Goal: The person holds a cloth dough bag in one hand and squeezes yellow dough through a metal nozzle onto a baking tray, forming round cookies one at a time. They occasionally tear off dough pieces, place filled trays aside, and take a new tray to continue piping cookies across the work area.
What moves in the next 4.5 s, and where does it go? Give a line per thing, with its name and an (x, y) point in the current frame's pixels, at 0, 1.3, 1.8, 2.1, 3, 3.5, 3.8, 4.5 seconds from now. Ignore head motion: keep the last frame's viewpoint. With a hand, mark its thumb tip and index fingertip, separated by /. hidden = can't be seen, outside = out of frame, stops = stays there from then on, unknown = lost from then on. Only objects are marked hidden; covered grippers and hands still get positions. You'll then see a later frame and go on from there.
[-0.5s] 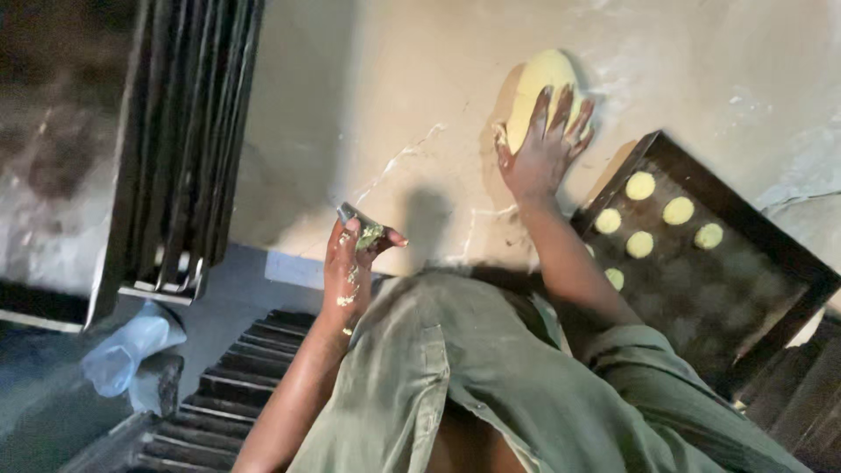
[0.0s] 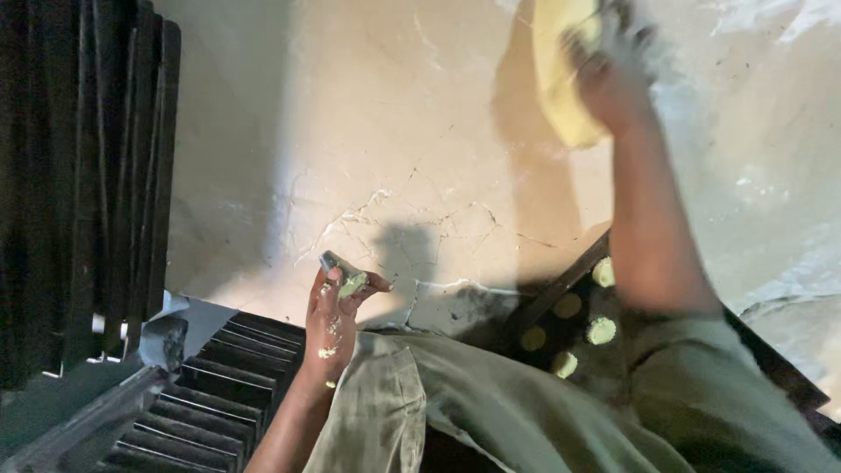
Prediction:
large lump of yellow dough: (568, 66) (342, 318) (452, 419) outside (513, 407) (535, 406) (511, 421) (523, 438)
metal piping nozzle: (340, 272) (342, 239) (517, 371) (559, 418) (546, 341) (536, 327) (517, 348) (544, 364)
dark metal baking tray: (644, 335) (644, 335) (644, 335) (632, 305) (530, 305) stops
left hand: (335, 272)/(353, 273) (330, 261)/(384, 241) (503, 378)/(541, 410) (555, 441)/(574, 427) (541, 349)/(565, 352) (547, 351)/(571, 353) (526, 378)/(548, 379) (544, 381)/(565, 383)
right hand: (574, 53)/(553, 29) (409, 253)/(415, 224) (557, 358)/(567, 343) (782, 407)/(803, 416) (561, 388)/(549, 342) (552, 323)/(556, 320) (551, 380)/(543, 360) (578, 410)/(579, 381)

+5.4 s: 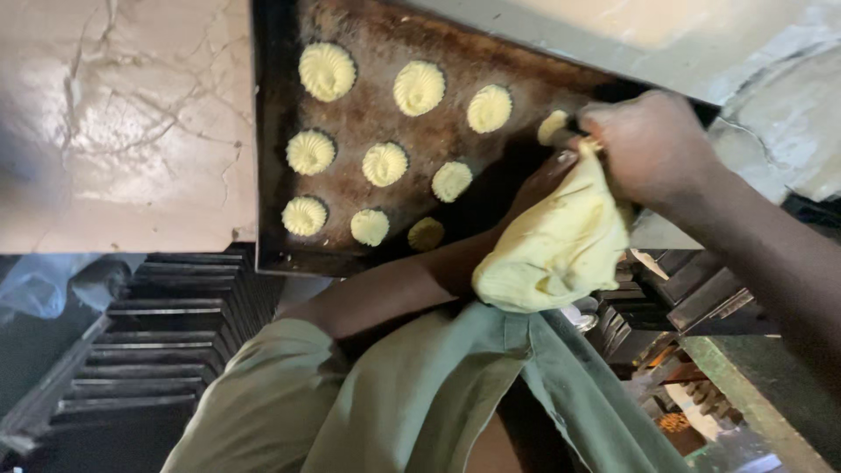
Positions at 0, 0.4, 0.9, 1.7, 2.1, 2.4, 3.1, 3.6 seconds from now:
large lump of yellow dough: (555, 243) (523, 263) (499, 306) (491, 331) (534, 325) (546, 283) (577, 279) (564, 300)
metal piping nozzle: (569, 141) (537, 174) (517, 227) (545, 234) (559, 237) (584, 202) (608, 184) (568, 211)
left hand: (568, 152)/(589, 164) (532, 202)/(557, 238) (511, 232)/(541, 257) (497, 276)/(533, 287) (567, 243)/(601, 257) (597, 214)/(609, 223) (612, 194)/(636, 218) (569, 233)/(599, 249)
right hand: (566, 153)/(592, 146) (588, 194)/(585, 190) (565, 252)/(562, 245) (515, 243)/(513, 235) (579, 319)/(572, 279) (610, 230)/(610, 204) (629, 200)/(641, 198) (597, 227)/(589, 207)

